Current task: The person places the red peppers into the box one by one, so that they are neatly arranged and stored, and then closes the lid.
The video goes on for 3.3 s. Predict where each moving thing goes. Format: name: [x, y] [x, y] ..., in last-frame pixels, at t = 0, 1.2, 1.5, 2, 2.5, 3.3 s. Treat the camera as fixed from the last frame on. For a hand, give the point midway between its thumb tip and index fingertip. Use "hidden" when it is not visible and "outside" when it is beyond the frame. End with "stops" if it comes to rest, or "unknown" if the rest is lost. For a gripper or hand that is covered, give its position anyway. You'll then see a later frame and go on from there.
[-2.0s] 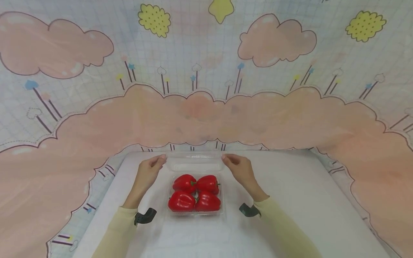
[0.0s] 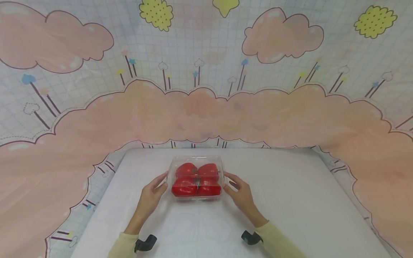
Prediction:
left hand: [164, 177] [164, 188] stops
right hand: [218, 179] [219, 188] stops

